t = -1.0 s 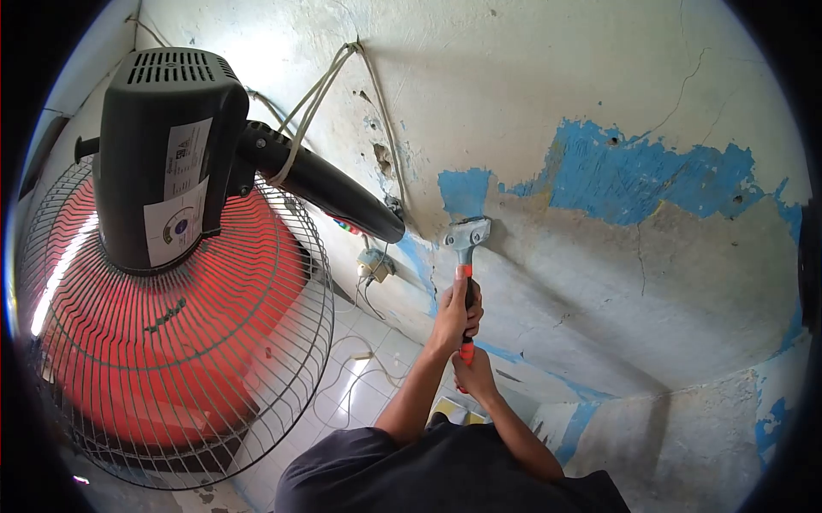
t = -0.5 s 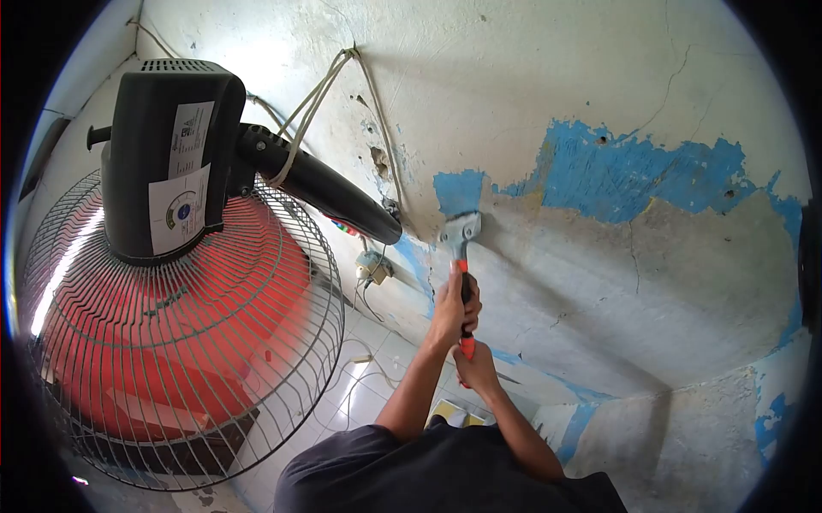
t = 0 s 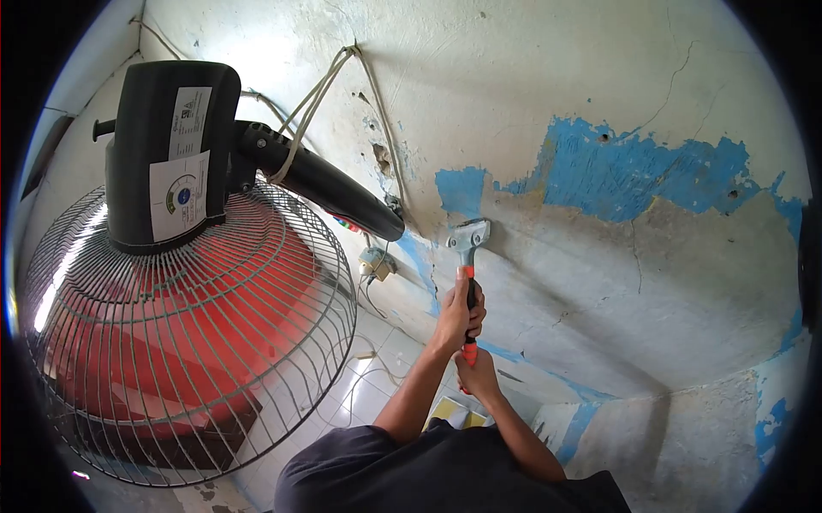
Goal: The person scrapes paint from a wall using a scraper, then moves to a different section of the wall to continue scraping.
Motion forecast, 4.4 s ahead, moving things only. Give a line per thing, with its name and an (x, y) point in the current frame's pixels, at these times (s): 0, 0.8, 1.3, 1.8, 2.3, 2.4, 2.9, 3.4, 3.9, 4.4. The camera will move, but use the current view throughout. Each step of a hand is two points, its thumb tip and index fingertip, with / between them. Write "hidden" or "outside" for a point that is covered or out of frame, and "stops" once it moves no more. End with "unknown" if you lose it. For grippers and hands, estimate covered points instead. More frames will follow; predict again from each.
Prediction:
paint scraper with orange and black handle: (466, 273) (459, 264) (459, 261) (463, 275) (458, 276) (457, 278) (450, 280) (445, 277) (444, 270) (446, 279)
left hand: (456, 267)/(473, 296) (452, 261)/(471, 290) (447, 257)/(471, 282) (454, 269)/(475, 297) (448, 269)/(468, 295) (450, 270)/(468, 298) (442, 271)/(458, 299) (439, 264)/(449, 294) (438, 264)/(446, 297) (443, 268)/(451, 299)
right hand: (456, 351)/(458, 362) (459, 342)/(461, 351) (466, 335)/(471, 347) (466, 352)/(469, 360) (461, 348)/(464, 353) (457, 351)/(461, 357) (438, 348)/(441, 356) (423, 337)/(428, 345) stops

